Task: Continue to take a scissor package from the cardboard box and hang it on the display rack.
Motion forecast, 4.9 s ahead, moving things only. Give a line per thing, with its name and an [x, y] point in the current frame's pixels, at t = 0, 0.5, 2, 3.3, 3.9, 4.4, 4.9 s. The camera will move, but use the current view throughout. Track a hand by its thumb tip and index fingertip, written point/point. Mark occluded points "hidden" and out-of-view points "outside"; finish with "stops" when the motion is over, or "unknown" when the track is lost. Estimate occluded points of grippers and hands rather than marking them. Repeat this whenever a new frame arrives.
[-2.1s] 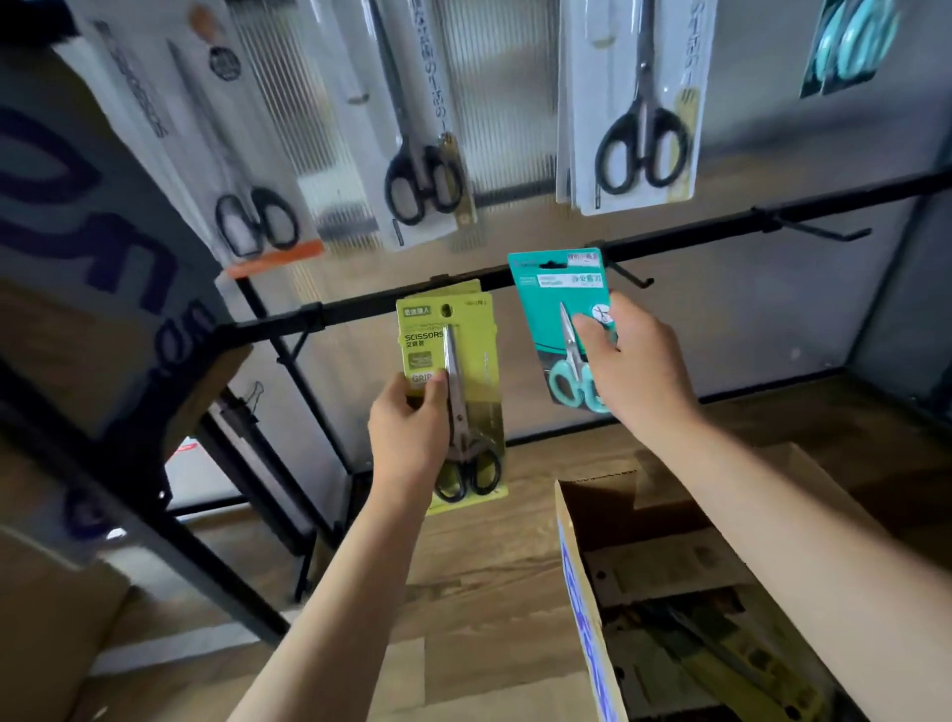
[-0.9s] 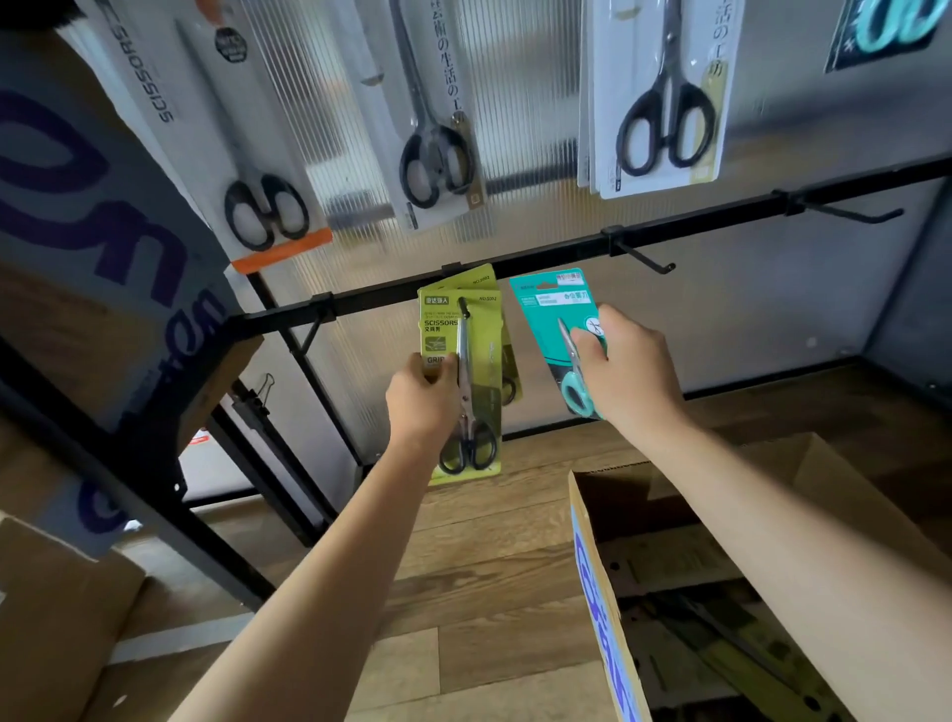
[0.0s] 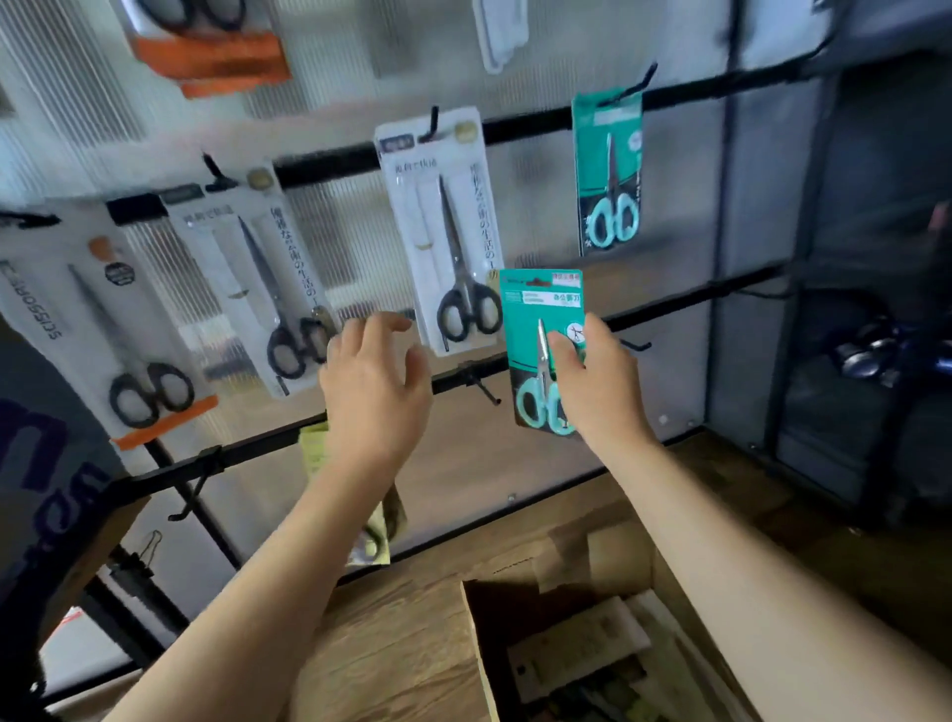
teal scissors package: [544, 351] [661, 177] [672, 155] [618, 210] stops
green scissors package: [577, 648] [577, 648] [577, 648] [577, 648] [577, 648] [578, 642] [580, 618]
green scissors package: outside outside outside outside outside outside [614, 717]
left hand: [411, 342]/[403, 322] [485, 165]/[462, 103] [493, 252]/[497, 227] [566, 540]/[564, 523] [570, 637]/[570, 601] [543, 684]/[531, 636] [541, 654]/[544, 630]
right hand: [560, 330]/[560, 338] [681, 131]/[670, 148] [675, 89]/[662, 116] [647, 476]/[650, 430] [678, 644]/[642, 604] outside/[656, 675] outside

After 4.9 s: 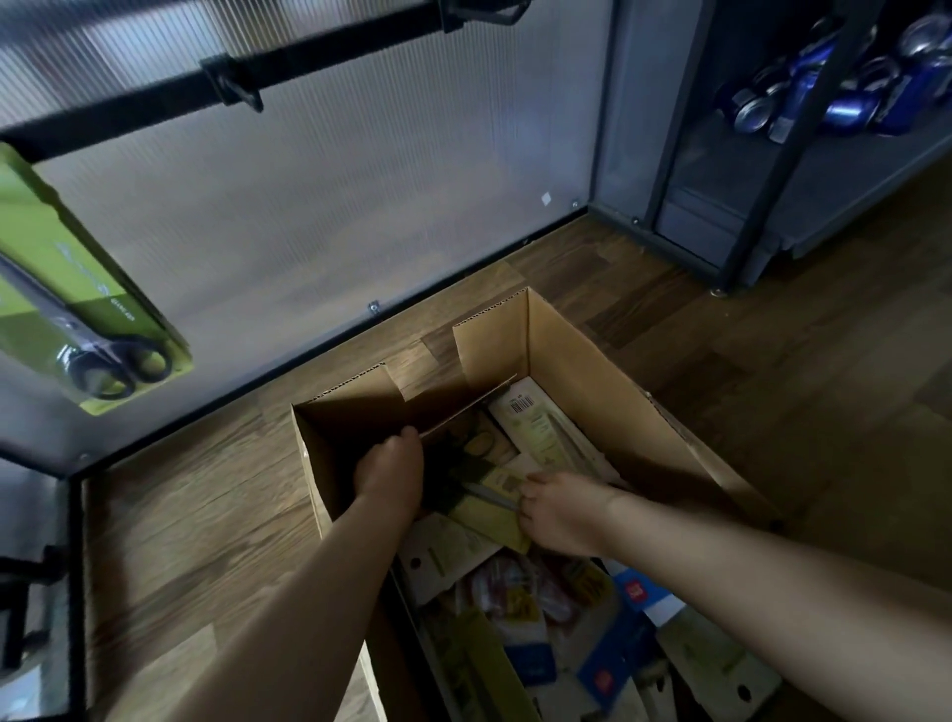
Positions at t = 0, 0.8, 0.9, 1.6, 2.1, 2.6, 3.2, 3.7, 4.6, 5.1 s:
green scissors package: [454, 418] [408, 406] [406, 409] [324, 366] outside outside outside outside outside hidden
green scissors package: [488, 500] [460, 491] [464, 491] [503, 416] [325, 314] [172, 335] [174, 331] [92, 344] [68, 309] [51, 312]
left hand: [408, 462]/[411, 438] [367, 398]/[376, 364] [359, 400]/[370, 363] [311, 285]/[316, 270] [7, 217]/outside outside outside outside [55, 429]/[77, 442] [332, 387]/[338, 382]
right hand: [541, 516]/[519, 504] [511, 514]/[489, 490] [517, 521]/[497, 499] [510, 373]/[491, 377] [295, 229]/[320, 247] [91, 225]/[124, 240] [107, 241]/[135, 254] outside outside [398, 338]/[379, 290]

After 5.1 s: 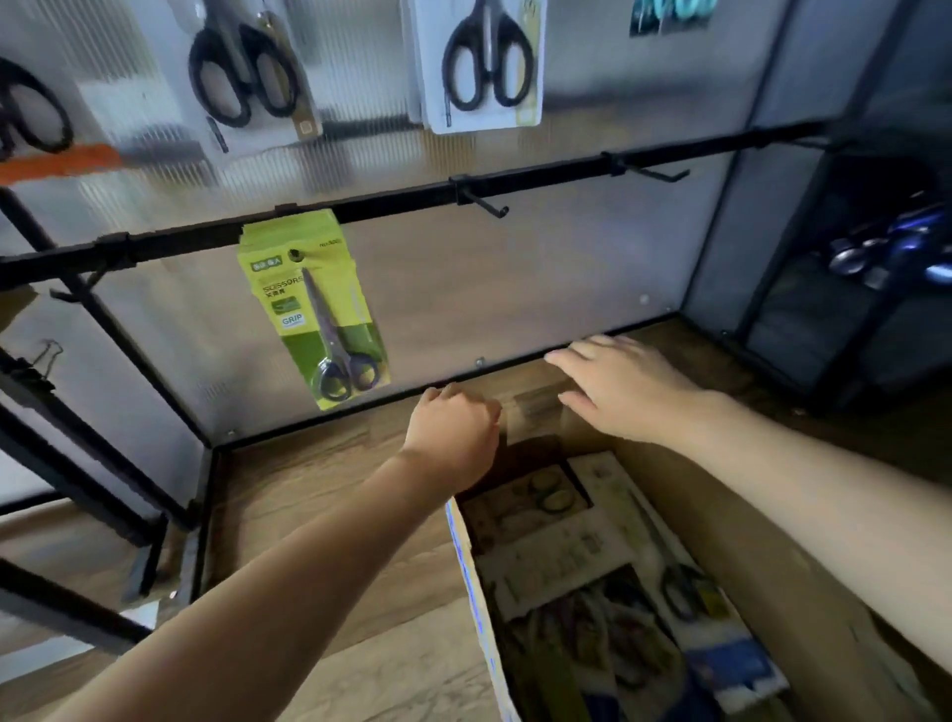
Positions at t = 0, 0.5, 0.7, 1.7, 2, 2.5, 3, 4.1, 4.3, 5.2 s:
green scissors package: [553, 563] [553, 563] [566, 555] [585, 490] [582, 499] [582, 493] [540, 464] [153, 389] [104, 389] [121, 322]
blue-topped pack of black scissors: [696, 595] [696, 595] [696, 595] [704, 607] [700, 612] [711, 612] [671, 570] [275, 329] [256, 359] [273, 373]
left hand: [488, 413]/[486, 411] [533, 562]/[539, 522] [525, 599]/[516, 565] [531, 494]/[540, 482] [530, 500]/[538, 489] [541, 497]/[546, 486] [527, 421]/[530, 404] [108, 274]/[56, 250] [32, 283]/outside [81, 255]/[79, 246]
right hand: [553, 385]/[540, 347] [654, 532]/[632, 502] [675, 557]/[648, 533] [692, 611]/[639, 579] [694, 609]/[650, 587] [685, 584]/[656, 571] [697, 523]/[669, 528] [286, 270]/[276, 272] [249, 305]/[300, 336] [268, 333]/[285, 344]

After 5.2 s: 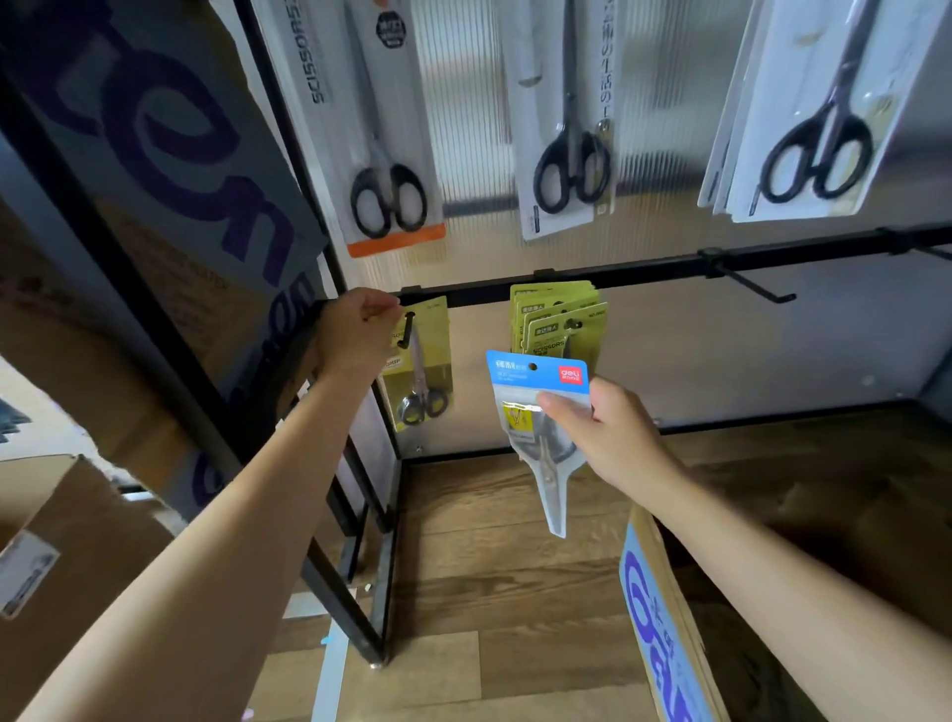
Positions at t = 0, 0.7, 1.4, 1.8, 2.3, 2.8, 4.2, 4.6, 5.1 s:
blue-topped pack of black scissors: [541, 429] [746, 379] [755, 387] [751, 376] [708, 333] [683, 317] stops
blue-topped pack of red scissors: outside outside outside outside outside outside outside outside [799, 715]
left hand: [398, 306]/[398, 299] [638, 366]/[632, 359] [705, 522]/[692, 497] [708, 542]/[699, 517] [682, 527]/[675, 502] [732, 520]/[724, 494] outside outside [815, 692]/[818, 672]
right hand: [541, 391]/[542, 400] [791, 304]/[786, 302] [798, 316]/[787, 318] [791, 304]/[784, 310] [731, 282]/[731, 298] [770, 420]/[787, 389] outside outside outside

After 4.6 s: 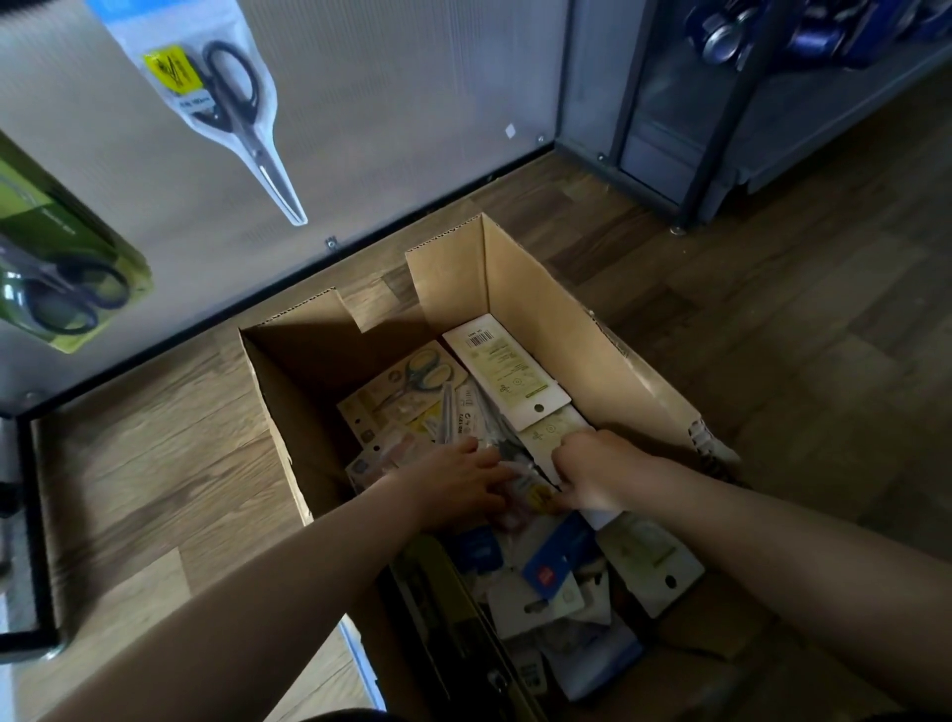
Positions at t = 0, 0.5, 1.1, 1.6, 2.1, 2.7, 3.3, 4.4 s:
blue-topped pack of red scissors: [473, 506] [460, 453] [374, 349] [255, 311] [132, 247] [112, 222] [137, 231] [143, 190]
blue-topped pack of red scissors: [538, 509] [513, 517] [495, 435] [415, 367] [176, 152] [125, 15] [125, 43] [122, 11]
left hand: [469, 503]/[515, 493] [449, 432]/[458, 413] [376, 331]/[365, 360] [225, 281]/[230, 310] [68, 189]/[88, 174] [60, 152]/[79, 163] [72, 135]/[115, 177] [48, 65]/[85, 101]
right hand: [548, 499]/[570, 480] [547, 513]/[549, 498] [542, 408]/[527, 391] [479, 313]/[478, 327] [294, 113]/[262, 96] outside outside [231, 21]/[247, 3]

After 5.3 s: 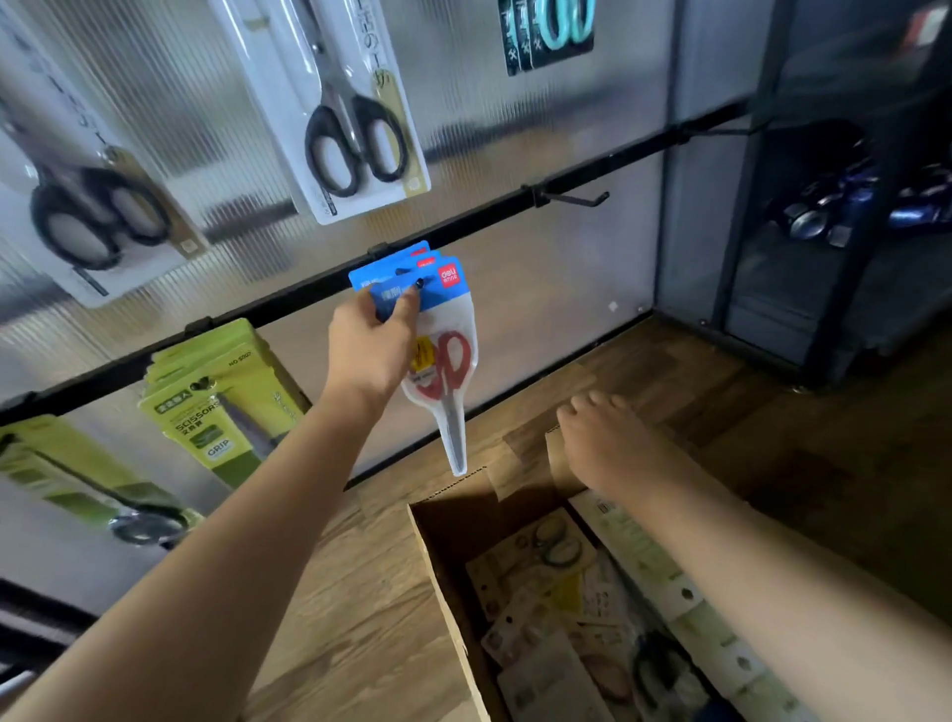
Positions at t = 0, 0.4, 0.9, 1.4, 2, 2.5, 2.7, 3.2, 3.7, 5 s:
blue-topped pack of red scissors: [434, 354] [425, 330] stops
white and orange scissors package: [553, 685] [553, 685] [553, 685] [553, 685] outside outside [584, 671] [550, 587] [550, 569] [366, 448]
white scissors package with green label: [637, 554] hidden hidden hidden [644, 556] [650, 560] [645, 558] [639, 554] [640, 561] [514, 374]
left hand: [410, 281]/[412, 292] [396, 278]/[389, 293] [444, 389]/[419, 403] [557, 583]/[552, 568] outside outside [664, 716]/[632, 622] [526, 585]/[531, 584] [522, 558]/[520, 548] [315, 344]/[306, 391]
right hand: [559, 413]/[561, 407] [562, 445]/[543, 410] [563, 451]/[538, 416] [601, 539]/[575, 522] [716, 627]/[680, 617] [724, 638]/[691, 631] [703, 646]/[671, 638] [681, 633]/[622, 610] [654, 593]/[619, 577] [502, 325]/[536, 342]

